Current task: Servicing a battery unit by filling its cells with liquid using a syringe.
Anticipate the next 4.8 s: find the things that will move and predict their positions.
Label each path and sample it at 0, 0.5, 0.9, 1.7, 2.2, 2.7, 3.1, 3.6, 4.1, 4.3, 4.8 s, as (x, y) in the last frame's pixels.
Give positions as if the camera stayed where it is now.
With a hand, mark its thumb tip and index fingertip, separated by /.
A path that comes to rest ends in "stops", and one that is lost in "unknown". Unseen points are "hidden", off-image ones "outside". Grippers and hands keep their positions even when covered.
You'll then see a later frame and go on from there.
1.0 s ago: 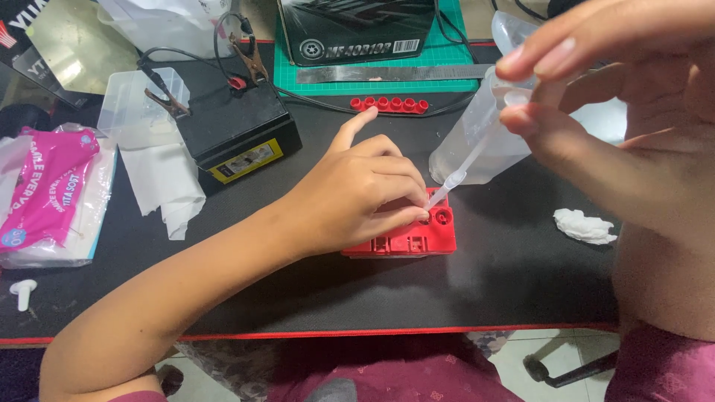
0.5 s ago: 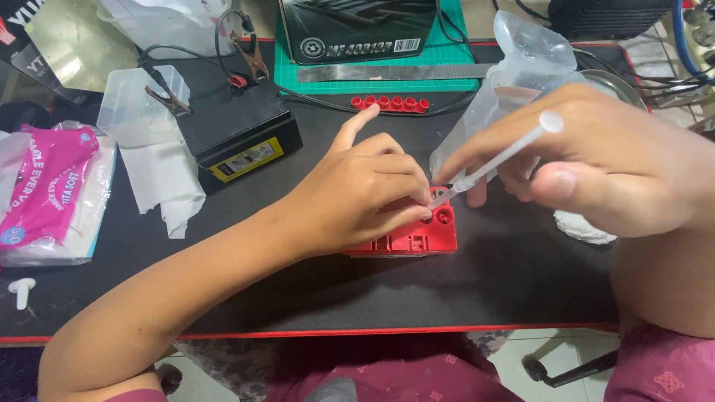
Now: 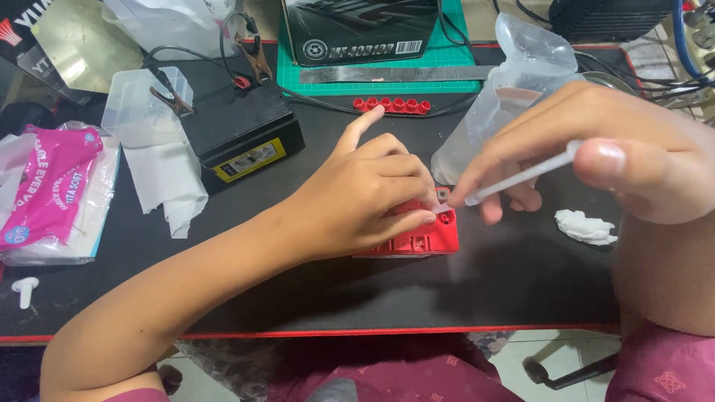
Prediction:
thin clear plastic syringe: (503, 185) (597, 135) (661, 49) (640, 69) (634, 74) (633, 82) (641, 73) (646, 70) (651, 70) (658, 70) (668, 65)
left hand: (432, 220)/(428, 206) (388, 139)/(427, 185) (379, 143)/(431, 191) (373, 140)/(436, 183) (380, 143)/(437, 189) (383, 145)/(437, 192) (386, 147)/(437, 190) (386, 148)/(434, 187) stops
right hand: (579, 149)/(461, 204) outside/(576, 131) outside/(693, 45) outside/(626, 64) outside/(624, 67) outside/(626, 81) outside/(635, 65) outside/(648, 60) (701, 54)/(660, 68) (642, 39)/(624, 49) (636, 68)/(628, 87)

